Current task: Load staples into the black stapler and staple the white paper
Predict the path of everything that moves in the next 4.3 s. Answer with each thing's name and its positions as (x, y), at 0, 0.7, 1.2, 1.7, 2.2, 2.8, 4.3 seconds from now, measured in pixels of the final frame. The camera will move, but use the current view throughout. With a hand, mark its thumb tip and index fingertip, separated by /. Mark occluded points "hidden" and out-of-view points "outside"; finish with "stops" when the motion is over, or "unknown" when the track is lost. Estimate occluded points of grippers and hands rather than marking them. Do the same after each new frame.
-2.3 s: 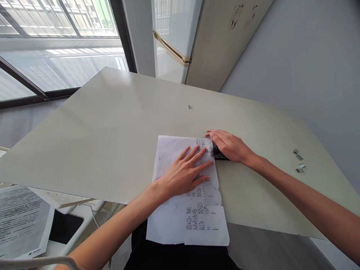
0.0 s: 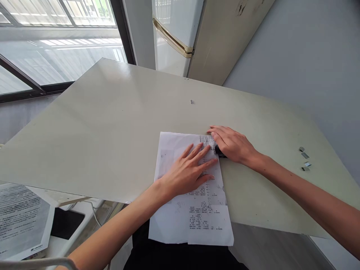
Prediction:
black stapler: (222, 151) (230, 148) (233, 147) (238, 142) (245, 139) (257, 133) (225, 131)
white printed paper: (190, 191) (190, 189) (189, 182) (182, 178) (182, 177) (230, 169) (283, 147)
left hand: (213, 178)/(216, 160) (213, 176)/(217, 159) (196, 168)/(206, 149) (157, 154)/(153, 128) (142, 174)/(145, 147) (198, 169)/(202, 139) (216, 134)/(210, 131)
right hand: (215, 133)/(207, 135) (208, 134)/(203, 129) (236, 151)/(230, 143) (242, 147)/(238, 141) (251, 142)/(243, 140) (270, 136)/(257, 135) (229, 135)/(226, 130)

